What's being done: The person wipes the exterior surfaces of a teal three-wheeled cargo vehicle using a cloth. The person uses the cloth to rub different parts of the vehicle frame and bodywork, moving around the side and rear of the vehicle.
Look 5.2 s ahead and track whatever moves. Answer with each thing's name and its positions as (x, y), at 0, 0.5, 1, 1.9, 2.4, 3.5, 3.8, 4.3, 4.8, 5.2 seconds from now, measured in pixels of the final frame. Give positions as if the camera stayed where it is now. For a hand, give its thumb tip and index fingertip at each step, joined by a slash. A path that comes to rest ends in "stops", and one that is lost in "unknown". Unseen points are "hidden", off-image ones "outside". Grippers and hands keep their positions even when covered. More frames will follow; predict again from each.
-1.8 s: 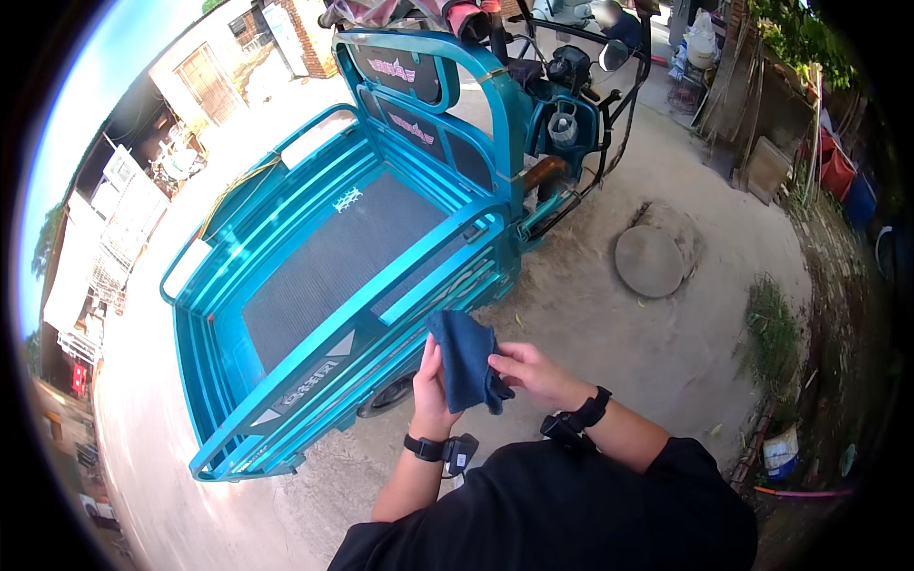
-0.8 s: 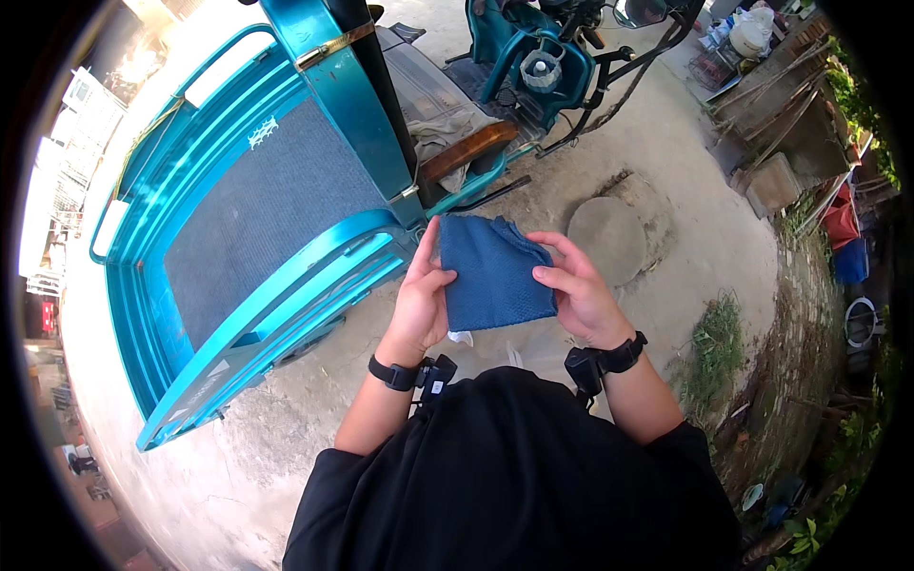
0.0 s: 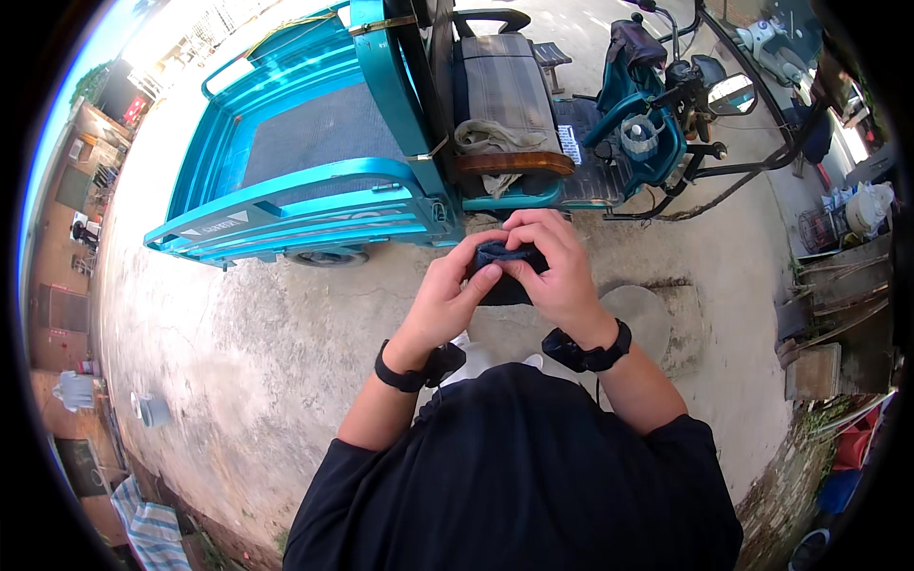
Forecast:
dark blue cloth: (507, 271) (427, 220) (384, 134) (390, 60) (417, 146) outside outside (411, 71) (433, 136) (419, 85)
left hand: (490, 265)/(504, 238) (383, 196)/(389, 178) (331, 141)/(351, 109) (383, 82)/(367, 56) (405, 164)/(401, 146) outside (383, 26)/outside (384, 45)/(340, 29) (381, 40)/(336, 32) (380, 41)/(333, 35)
right hand: (501, 261)/(512, 240) (463, 211)/(460, 184) (455, 124)/(440, 130) (393, 74)/(416, 45) (420, 153)/(440, 130) outside outside (399, 80)/(411, 47) (429, 155)/(418, 125) (402, 100)/(404, 63)

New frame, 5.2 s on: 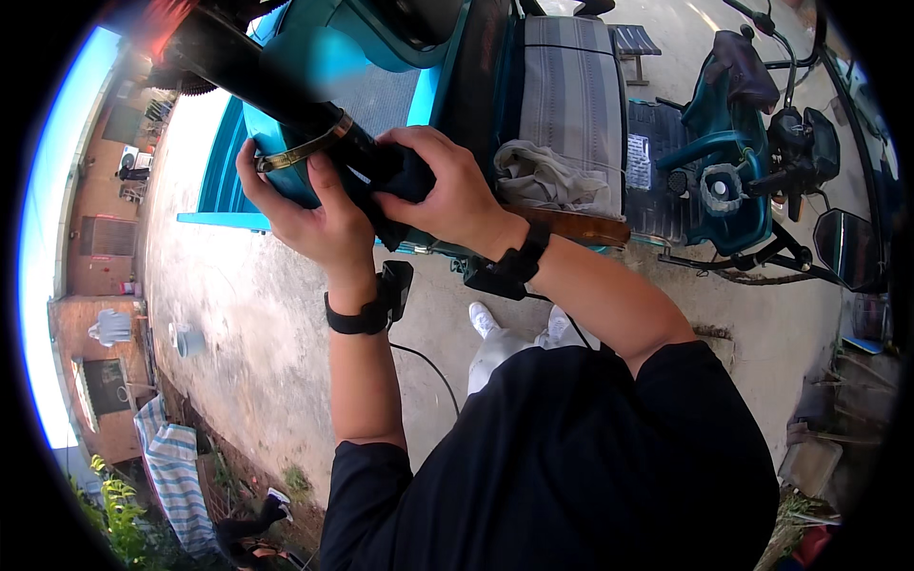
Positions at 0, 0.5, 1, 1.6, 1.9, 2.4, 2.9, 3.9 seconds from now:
dark blue cloth: (404, 176) (438, 203) (443, 248) (437, 227) (454, 235) (394, 241) (406, 219) (435, 242)
left hand: (315, 149)/(253, 143) (300, 156)/(241, 151) (307, 147)/(245, 144) (311, 150)/(246, 145) (314, 150)/(244, 146) (331, 169)/(254, 138) (346, 175)/(270, 123) (335, 176)/(262, 118)
right hand: (381, 201)/(381, 139) (415, 222)/(423, 174) (428, 243)/(423, 224) (422, 235)/(426, 206) (454, 242)/(457, 216) (397, 241)/(397, 216) (411, 224)/(415, 212) (441, 252)/(443, 229)

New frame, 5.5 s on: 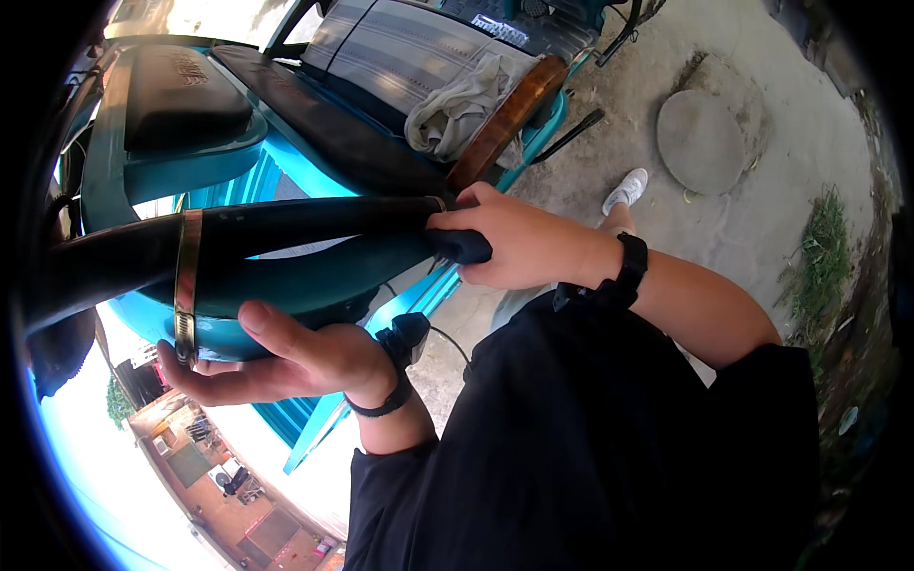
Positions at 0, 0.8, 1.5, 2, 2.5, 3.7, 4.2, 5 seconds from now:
dark blue cloth: (461, 246) (465, 168) (477, 200) (438, 250) (485, 220) (464, 228) (480, 236) (478, 230)
left hand: (241, 298)/(157, 341) (244, 292)/(157, 333) (235, 302)/(157, 343) (242, 301)/(155, 339) (233, 296)/(158, 331) (289, 256)/(232, 273) (294, 258)/(230, 287) (299, 262)/(229, 295)
right hand: (469, 268)/(444, 231) (460, 217)/(430, 164) (500, 224)/(458, 186) (464, 265)/(451, 245) (484, 235)/(468, 225) (457, 249)/(455, 224) (468, 247)/(473, 228) (468, 237)/(472, 222)

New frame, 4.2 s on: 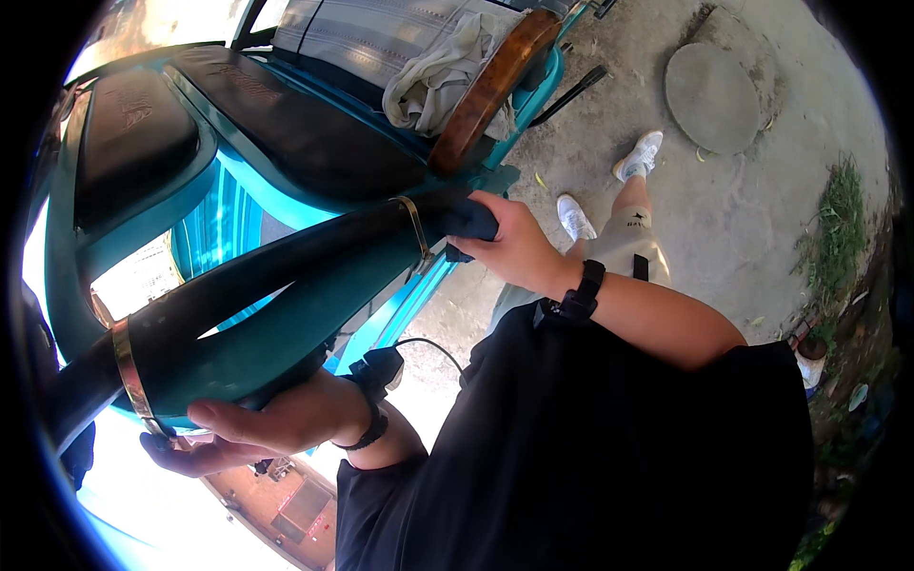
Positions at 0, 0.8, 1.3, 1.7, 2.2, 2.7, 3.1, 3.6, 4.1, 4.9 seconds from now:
dark blue cloth: (468, 223) (468, 212) (503, 196) (502, 185) (509, 199) (481, 211) (500, 218) (511, 192) (485, 209) (451, 185)
left hand: (242, 309)/(173, 385) (249, 311)/(176, 390) (190, 380)/(139, 407) (178, 398)/(139, 404) (200, 386)/(142, 401) (244, 304)/(173, 385) (241, 334)/(174, 407) (266, 357)/(217, 420) (263, 357)/(212, 414) (266, 386)/(222, 455)
right hand: (455, 237)/(460, 213) (457, 222)/(460, 204) (502, 215)/(499, 190) (506, 205)/(495, 170) (518, 218)/(499, 186) (494, 220)/(458, 194) (515, 236)/(488, 197) (516, 197)/(505, 181) (484, 225)/(465, 190) (447, 200)/(438, 184)

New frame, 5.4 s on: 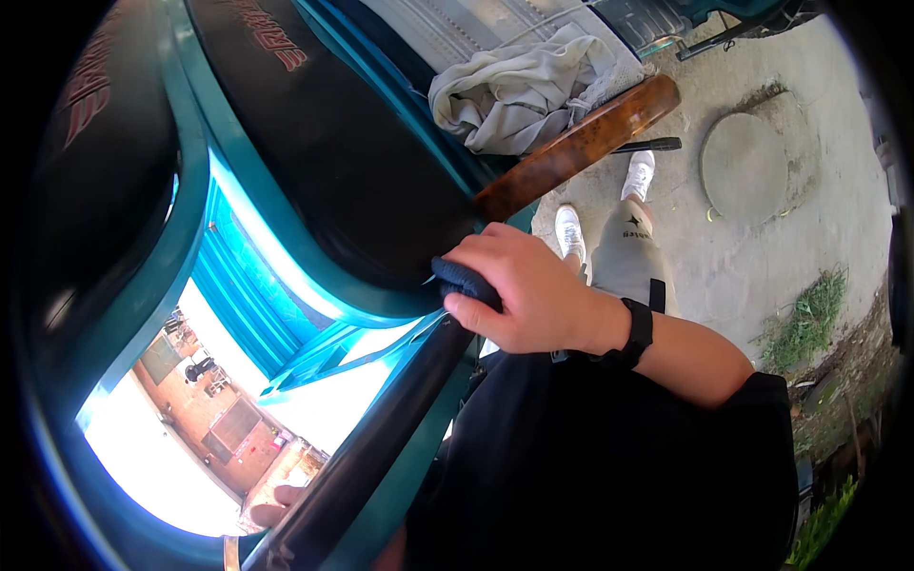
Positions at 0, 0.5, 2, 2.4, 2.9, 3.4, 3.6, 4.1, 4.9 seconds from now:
dark blue cloth: (466, 283) (293, 343) hidden (226, 240) (89, 412) (35, 292) (141, 491) (128, 497) (106, 507)
left hand: (298, 487)/outside (331, 553)/(268, 553) (336, 526)/(275, 498) (337, 501)/(274, 473) (339, 511)/(276, 484) (337, 515)/(276, 485) (343, 511)/(283, 478) (341, 514)/(277, 479) (311, 514)/(263, 515)
right hand: (450, 310)/(448, 270) (326, 396)/(298, 349) (230, 303)/(208, 329) (258, 226)/(238, 250) unknown

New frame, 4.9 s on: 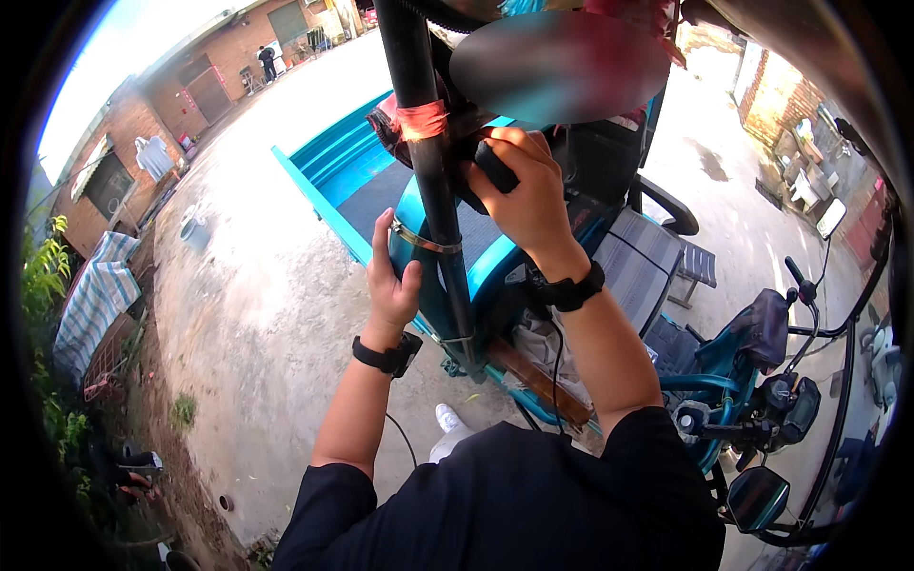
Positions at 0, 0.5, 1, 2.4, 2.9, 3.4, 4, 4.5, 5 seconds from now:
dark blue cloth: (490, 164) (482, 224) (414, 187) (450, 179) (456, 260) (461, 293) (473, 325) (395, 293) (400, 287)
left hand: (421, 261)/(378, 213) (472, 288)/(459, 234) (386, 204)/(358, 155) (421, 206)/(429, 164) (434, 276)/(434, 240) (440, 301)/(435, 271) (451, 336)/(453, 310) (399, 298)/(398, 276) (390, 301)/(393, 268)
right hand: (477, 166)/(483, 152) (489, 214)/(516, 167) (445, 172)/(502, 118) (468, 189)/(448, 154) (472, 272)/(456, 242) (465, 296)/(451, 274) (475, 324)/(462, 312) (427, 309)/(408, 286) (430, 305)/(415, 285)

